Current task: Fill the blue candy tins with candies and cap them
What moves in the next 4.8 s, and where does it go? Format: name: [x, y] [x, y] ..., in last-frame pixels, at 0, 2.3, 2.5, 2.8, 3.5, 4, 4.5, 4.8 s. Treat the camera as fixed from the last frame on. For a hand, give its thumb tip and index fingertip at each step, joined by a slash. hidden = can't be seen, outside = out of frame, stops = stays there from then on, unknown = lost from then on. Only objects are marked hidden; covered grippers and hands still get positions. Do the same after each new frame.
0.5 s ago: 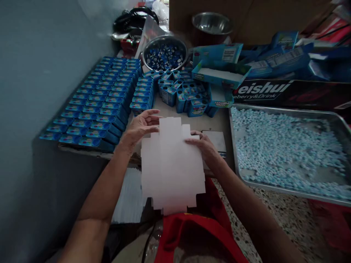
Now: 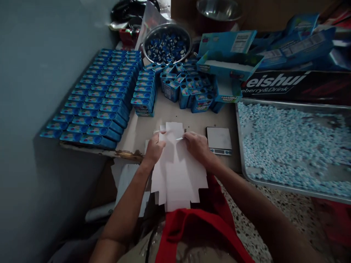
white and blue cardboard box blank: [177, 162] [167, 151] [168, 149] [171, 147] [167, 148] [171, 151] [173, 141] [176, 143]
left hand: [165, 144]/[169, 134] [172, 175]/[173, 177] [168, 159]/[167, 164] [167, 148]/[166, 151] [172, 161]/[166, 162] [161, 161]/[165, 162] [165, 128]/[171, 129] [168, 153]/[166, 152]
right hand: [187, 138]/[183, 141] [194, 144]/[197, 146] unknown

